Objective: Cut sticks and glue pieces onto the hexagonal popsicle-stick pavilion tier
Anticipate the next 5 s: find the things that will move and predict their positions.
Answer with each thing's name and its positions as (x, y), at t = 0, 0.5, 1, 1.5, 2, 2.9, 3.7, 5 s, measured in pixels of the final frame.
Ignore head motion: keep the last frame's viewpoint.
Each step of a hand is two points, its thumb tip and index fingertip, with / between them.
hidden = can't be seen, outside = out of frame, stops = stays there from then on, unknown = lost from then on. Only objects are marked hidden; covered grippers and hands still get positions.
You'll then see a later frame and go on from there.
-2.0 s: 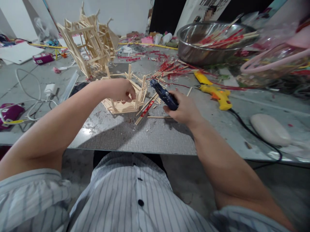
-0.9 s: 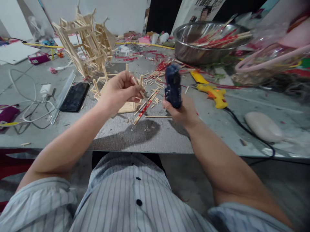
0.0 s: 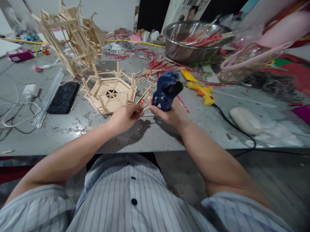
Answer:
dark blue cutting pliers: (166, 92) (152, 98) (150, 100) stops
short wooden stick: (144, 109) (138, 101) (139, 100) (137, 99) stops
long wooden stick: (149, 115) (149, 115) (149, 115) (149, 115) (149, 115) (149, 115) (149, 115) (155, 130)
left hand: (140, 114)/(141, 115) (136, 104)/(137, 107) (136, 105)/(138, 107) (137, 104)/(138, 108) (135, 105)/(141, 105) (133, 105)/(141, 104) (135, 104)/(141, 104) (134, 103)/(140, 101)
right hand: (149, 107)/(150, 105) (154, 109)/(149, 92) (153, 110)/(146, 94) (153, 111)/(147, 96) (153, 111)/(147, 96) (153, 111)/(147, 96) (153, 111)/(148, 100) (152, 108)/(151, 102)

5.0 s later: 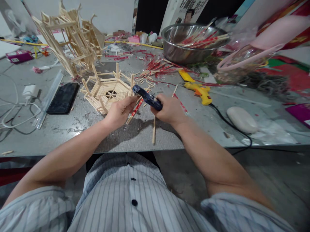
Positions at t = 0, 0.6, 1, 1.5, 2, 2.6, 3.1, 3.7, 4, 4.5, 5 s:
dark blue cutting pliers: (148, 98) (157, 90) (160, 95) (158, 99) stops
short wooden stick: (137, 99) (130, 102) hidden hidden hidden hidden hidden hidden hidden hidden hidden
long wooden stick: (154, 130) (153, 143) (153, 143) (148, 141) (146, 123) (145, 116) stops
left hand: (134, 103)/(140, 101) (131, 103)/(130, 105) (118, 101)/(117, 104) (114, 103)/(114, 103) (116, 104)/(115, 105) (117, 103)/(119, 104) (116, 104)/(117, 105) (114, 103)/(116, 106) (114, 103)/(116, 106) (114, 103)/(116, 106) (117, 104)/(118, 106)
right hand: (151, 108)/(150, 103) (152, 99)/(165, 91) (152, 102)/(162, 91) (150, 143)/(149, 138) (148, 122)/(150, 125) (137, 105)/(134, 101) (127, 106)/(126, 105) (126, 105)/(125, 105) stops

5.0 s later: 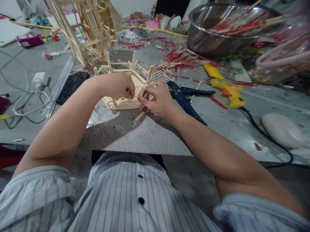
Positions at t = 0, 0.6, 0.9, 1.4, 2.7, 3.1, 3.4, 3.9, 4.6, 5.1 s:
left hand: (130, 98)/(130, 99) (129, 98)/(130, 100) (129, 97)/(130, 99) (128, 90)/(127, 92) (111, 104)/(120, 90) (113, 98)/(118, 86) (116, 107)/(117, 100) (115, 108)/(116, 105) (118, 101)/(115, 102) (119, 97)/(117, 99)
right hand: (137, 98)/(140, 100) (137, 98)/(140, 100) (137, 99)/(140, 100) (144, 97)/(143, 95) (158, 94)/(157, 96) (157, 96)/(156, 99) (156, 97)/(154, 99) (155, 98)/(153, 96) (132, 101)/(134, 100) (130, 96)/(135, 97)

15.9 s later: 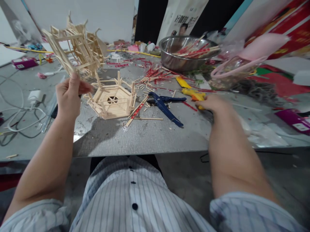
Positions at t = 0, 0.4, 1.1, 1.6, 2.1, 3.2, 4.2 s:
yellow hot glue gun: (196, 96) (205, 88) (152, 76) (128, 83) (125, 88) (121, 89) (123, 89)
left hand: (80, 72)/(90, 87) (75, 75)/(84, 88) (84, 81)/(91, 95) (84, 81)/(94, 96) (90, 84)/(94, 97) stops
right hand: (194, 105)/(205, 100) (201, 99)/(204, 96) (150, 97)/(148, 88) (127, 100)/(135, 93) (124, 104)/(123, 95) (121, 105)/(122, 97) (122, 103)/(120, 95)

